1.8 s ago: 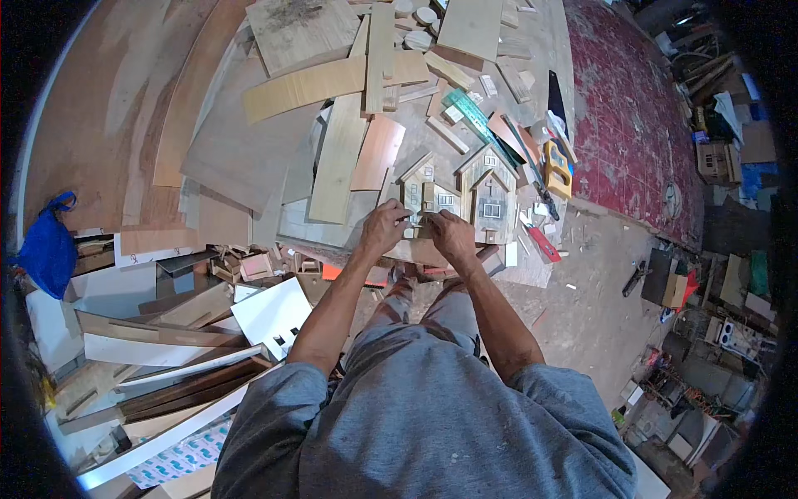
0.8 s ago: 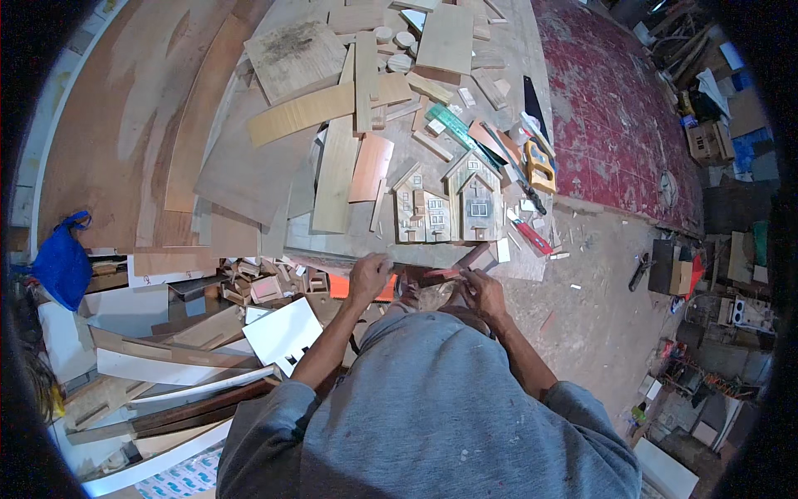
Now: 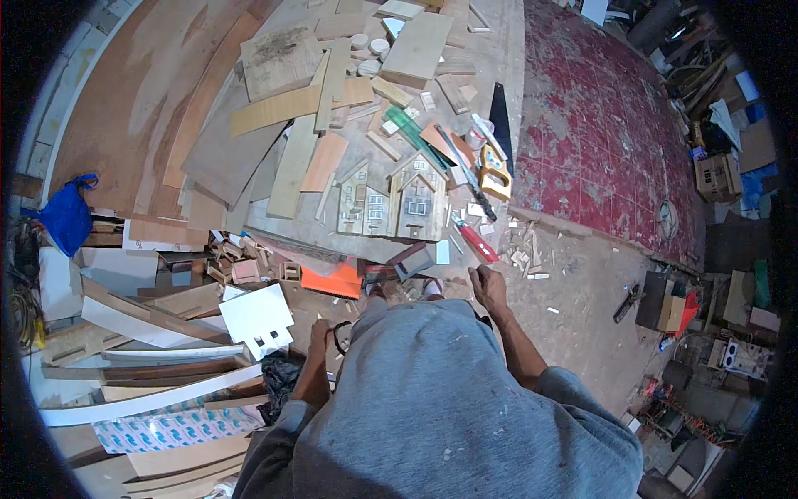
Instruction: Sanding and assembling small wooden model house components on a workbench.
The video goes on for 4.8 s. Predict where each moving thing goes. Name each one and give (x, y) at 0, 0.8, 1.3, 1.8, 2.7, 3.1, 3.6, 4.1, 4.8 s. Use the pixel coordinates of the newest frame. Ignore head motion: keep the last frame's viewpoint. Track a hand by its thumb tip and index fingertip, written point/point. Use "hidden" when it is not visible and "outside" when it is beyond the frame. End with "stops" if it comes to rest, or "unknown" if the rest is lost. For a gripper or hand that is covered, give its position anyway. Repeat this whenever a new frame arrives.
small thin white strip: hidden (472, 214) (460, 241) hidden hidden hidden hidden hidden hidden
left hand: (335, 323)/(335, 324) (357, 375)/(355, 380) (352, 364)/(351, 369) (345, 335)/(342, 335) (340, 357)/(337, 357) stops
right hand: (471, 272)/(477, 275) (474, 213)/(474, 212) (468, 251)/(471, 250) (388, 215)/(388, 213) (380, 213)/(382, 213) stops

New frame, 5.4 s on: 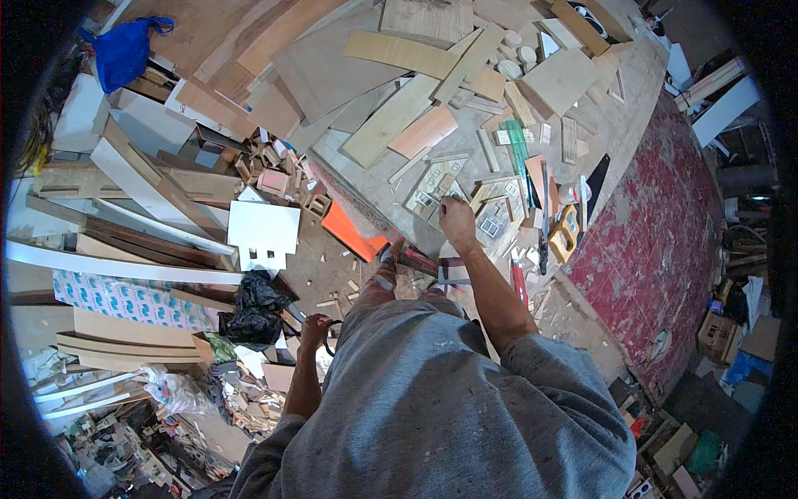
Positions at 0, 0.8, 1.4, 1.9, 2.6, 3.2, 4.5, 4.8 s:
small thin white strip: hidden (435, 201) (434, 200) (434, 201) (435, 201) (435, 222) hidden hidden
left hand: (331, 321)/(328, 318) (341, 298)/(336, 293) (331, 312)/(328, 314) (326, 296)/(322, 299) (324, 267)/(322, 264) (425, 220)/(432, 214) (489, 298)/(490, 294) (489, 294)/(490, 292)
right hand: (442, 205)/(444, 206) (441, 207)/(442, 207) (439, 207)/(442, 206) (441, 208)/(442, 208) (444, 208)/(444, 209) (446, 231)/(447, 232) (518, 286)/(529, 277) (519, 290)/(524, 287)

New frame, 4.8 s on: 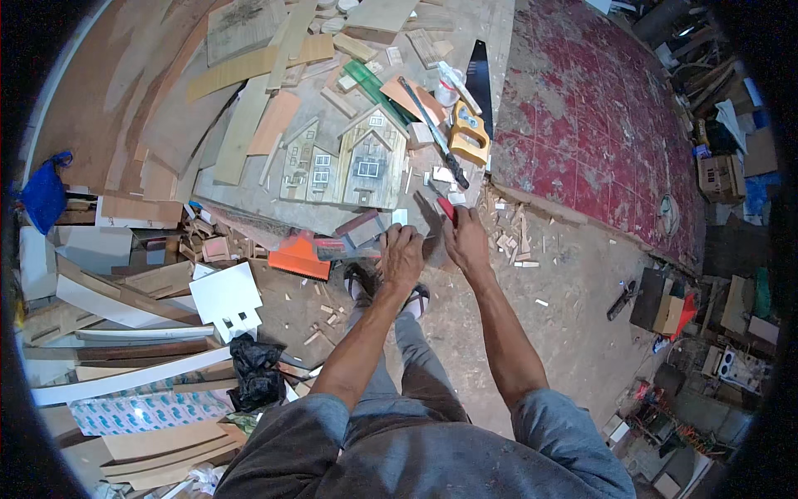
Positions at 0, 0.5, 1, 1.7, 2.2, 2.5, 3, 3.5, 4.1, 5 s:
red utility knife: (446, 207) (431, 261) (430, 260) (431, 261) (430, 261) (430, 262) (430, 264) (427, 263) (429, 274) (433, 228)
small thin white strip: hidden (426, 237) (425, 237) (428, 238) (429, 238) (428, 240) hidden hidden hidden (374, 261)
left hand: (419, 243)/(420, 240) (418, 242)/(419, 241) (413, 243)/(413, 237) (416, 249)/(422, 242) (416, 251)/(419, 246) (418, 253)/(419, 247) (417, 251)/(419, 249) (420, 246)/(417, 246) (415, 250)/(419, 246) (386, 260)/(388, 248)
right hand: (449, 221)/(455, 215) (433, 271)/(432, 275) (431, 270)/(431, 274) (432, 272)/(434, 274) (429, 273)/(432, 277) (428, 274)/(432, 277) (426, 277)/(432, 279) (424, 275)/(430, 278) (424, 289)/(430, 289) (440, 244)/(450, 231)

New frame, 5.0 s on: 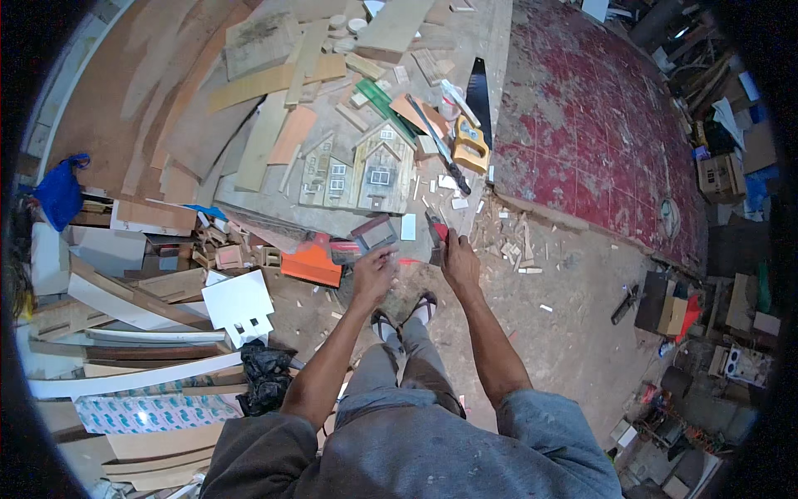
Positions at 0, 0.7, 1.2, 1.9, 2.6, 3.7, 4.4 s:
small thin white strip: (385, 258) (346, 261) (361, 209) (439, 232) (455, 244) (428, 243) (421, 245)
small thin white strip: hidden hidden hidden (446, 243) (464, 257) (442, 255) (437, 258)
left hand: (397, 257)/(398, 247) (345, 262)/(344, 250) (359, 211)/(360, 198) (436, 239)/(436, 222) (455, 253)/(452, 236) (429, 239)/(421, 230) (425, 250)/(417, 237)
right hand: (446, 244)/(455, 232) (418, 190)/(423, 190) (410, 208)/(410, 208) (446, 251)/(448, 244) (464, 264)/(465, 256) (440, 259)/(446, 246) (431, 265)/(439, 255)

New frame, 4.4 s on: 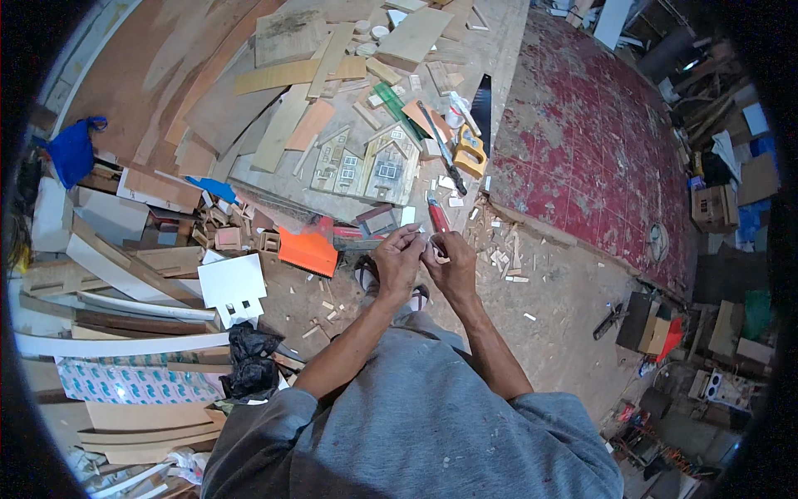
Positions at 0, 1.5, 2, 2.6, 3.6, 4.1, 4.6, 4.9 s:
red utility knife: (438, 216) (438, 216) (438, 216) (438, 216) (438, 216) (438, 216) (441, 215) (448, 243)
small thin white strip: (420, 231) (416, 261) hidden hidden (403, 242) (423, 256) hidden hidden
small thin white strip: (433, 243) (432, 264) hidden hidden (421, 241) (438, 256) (418, 240) (418, 240)
left hand: (423, 235)/(417, 225) (412, 269)/(416, 255) (401, 255)/(403, 246) (387, 275)/(387, 264) (402, 250)/(403, 232) (418, 263)/(423, 253) (409, 246)/(410, 240) (411, 245)/(412, 239)
right hand: (427, 248)/(435, 240) (429, 271)/(428, 259) (431, 241)/(434, 236) (422, 222)/(424, 218) (420, 245)/(419, 238) (435, 262)/(433, 253) (438, 224)/(447, 217) (446, 249)/(445, 247)

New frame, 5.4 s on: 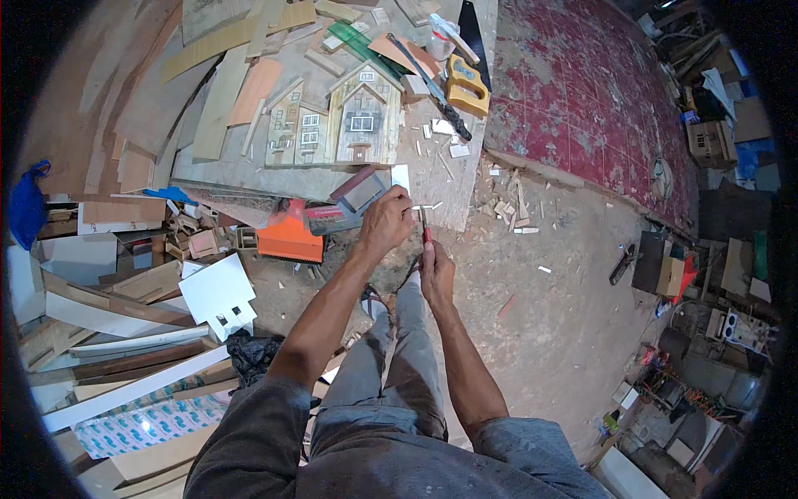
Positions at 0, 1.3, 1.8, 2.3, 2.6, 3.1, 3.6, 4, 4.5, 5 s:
red utility knife: (426, 235) (425, 234) (424, 233) (424, 232) (449, 213) (461, 163) (486, 131) (454, 155) (430, 156) (436, 153)
small thin white strip: (420, 207) (425, 209) (421, 208) (406, 213) (373, 240) (328, 256) (388, 177) (417, 150) (380, 156) (364, 179)
left hand: (410, 210)/(410, 207) (409, 212)/(412, 211) (408, 209)/(412, 209) (401, 219)/(403, 210) (372, 242)/(374, 237) (327, 258)/(327, 255) (389, 181)/(385, 180) (416, 148)/(408, 147) (381, 164)/(381, 157) (349, 185)/(359, 175)
right hand: (429, 244)/(424, 247) (422, 243)/(425, 251) (421, 246)/(426, 252) (425, 244)/(429, 251) (436, 223)/(450, 215) (449, 171)/(456, 174) (465, 147)/(466, 157) (442, 168)/(451, 170) (438, 166)/(444, 150) (372, 170)/(370, 164)

